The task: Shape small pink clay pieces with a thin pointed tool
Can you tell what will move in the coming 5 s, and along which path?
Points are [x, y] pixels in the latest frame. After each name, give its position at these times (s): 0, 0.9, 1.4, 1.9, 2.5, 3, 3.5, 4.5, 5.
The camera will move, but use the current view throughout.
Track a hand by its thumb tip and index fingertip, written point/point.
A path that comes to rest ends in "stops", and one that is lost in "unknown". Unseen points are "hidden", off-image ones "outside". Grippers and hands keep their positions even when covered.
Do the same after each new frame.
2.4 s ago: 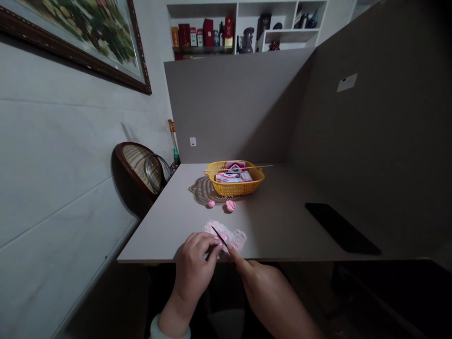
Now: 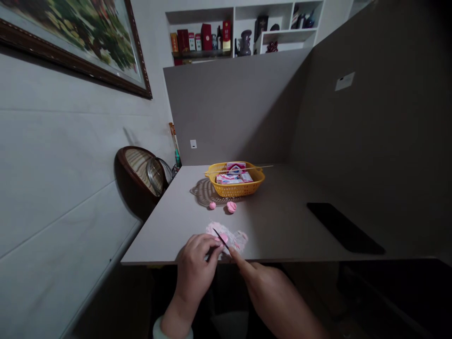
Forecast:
small knife with thin dark blade: [226, 246] [227, 246] [229, 250] [233, 254] [235, 254] [233, 253] [230, 250] [224, 243] [224, 243]
right hand: [258, 280]/[230, 251] [261, 281]/[232, 252] [262, 284]/[233, 255] [266, 290]/[234, 258] [267, 288]/[237, 260] [265, 287]/[236, 258] [263, 285]/[233, 255] [259, 280]/[230, 249] [258, 277]/[231, 252]

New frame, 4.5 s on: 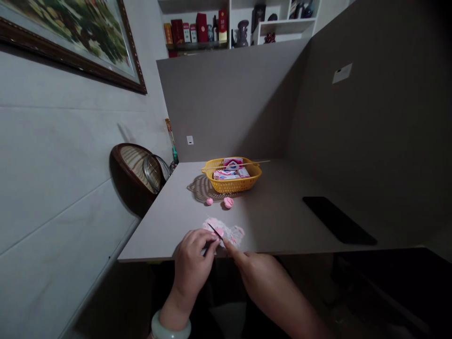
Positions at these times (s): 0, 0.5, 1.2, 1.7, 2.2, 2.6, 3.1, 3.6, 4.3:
small knife with thin dark blade: [221, 238] [222, 238] [229, 246] [226, 243] [224, 240] [226, 243] [223, 241] [221, 238] [231, 248]
right hand: [256, 273]/[227, 244] [255, 270]/[228, 246] [259, 276]/[229, 248] [260, 278]/[231, 249] [255, 272]/[228, 247] [261, 278]/[230, 248] [257, 273]/[228, 246] [255, 270]/[227, 242] [263, 280]/[232, 251]

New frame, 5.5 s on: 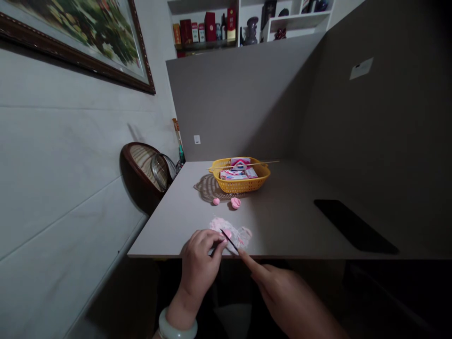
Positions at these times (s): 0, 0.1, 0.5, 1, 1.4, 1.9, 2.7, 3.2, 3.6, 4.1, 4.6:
right hand: [265, 279]/[235, 250] [269, 285]/[238, 254] [267, 280]/[237, 252] [268, 283]/[238, 253] [268, 283]/[238, 253] [268, 283]/[237, 252] [266, 281]/[237, 252] [269, 282]/[238, 253] [268, 302]/[236, 260] [254, 303]/[236, 264] [255, 287]/[232, 249]

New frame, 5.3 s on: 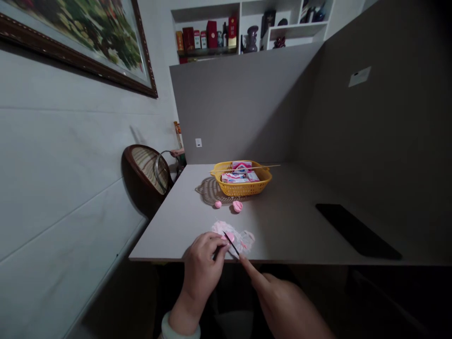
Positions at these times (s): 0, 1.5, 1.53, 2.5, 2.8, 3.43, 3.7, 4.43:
small knife with thin dark blade: [237, 250] [241, 254] [239, 253] [231, 244] [240, 255] [229, 242] [241, 254] hidden
right hand: [270, 292]/[239, 258] [270, 291]/[241, 260] [267, 287]/[239, 257] [259, 275]/[235, 246] [266, 288]/[239, 259] [257, 273]/[233, 244] [266, 285]/[239, 256] unknown

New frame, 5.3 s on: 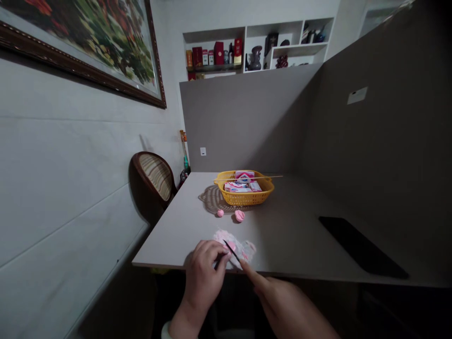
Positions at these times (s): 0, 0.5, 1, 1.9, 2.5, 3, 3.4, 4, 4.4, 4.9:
small knife with thin dark blade: [237, 258] [241, 262] [243, 266] [243, 268] [234, 255] [234, 252] [238, 257] [234, 254] [233, 252] [236, 257]
right hand: [264, 294]/[236, 262] [265, 294]/[239, 263] [268, 301]/[241, 266] [268, 302]/[241, 268] [262, 289]/[238, 260] [261, 288]/[237, 258] [266, 294]/[240, 260] [262, 290]/[238, 259] [258, 285]/[237, 255] [263, 292]/[239, 260]

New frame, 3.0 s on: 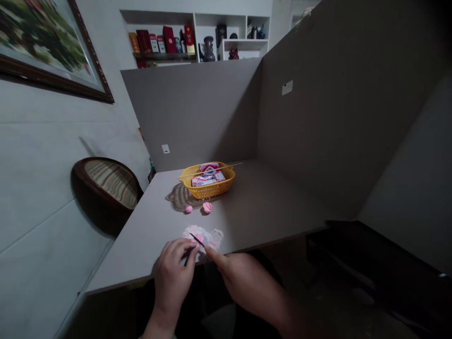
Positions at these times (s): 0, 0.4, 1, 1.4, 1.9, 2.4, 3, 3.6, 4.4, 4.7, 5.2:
small knife with thin dark blade: [203, 245] [207, 249] [204, 247] [203, 245] [206, 249] [210, 251] [214, 254] [202, 246] [212, 253] stops
right hand: [228, 270]/[206, 250] [233, 273]/[209, 251] [230, 271]/[207, 251] [226, 268]/[206, 247] [231, 272]/[209, 251] [232, 273]/[210, 252] [236, 276]/[212, 254] [229, 269]/[206, 247] [235, 275]/[211, 254] stops

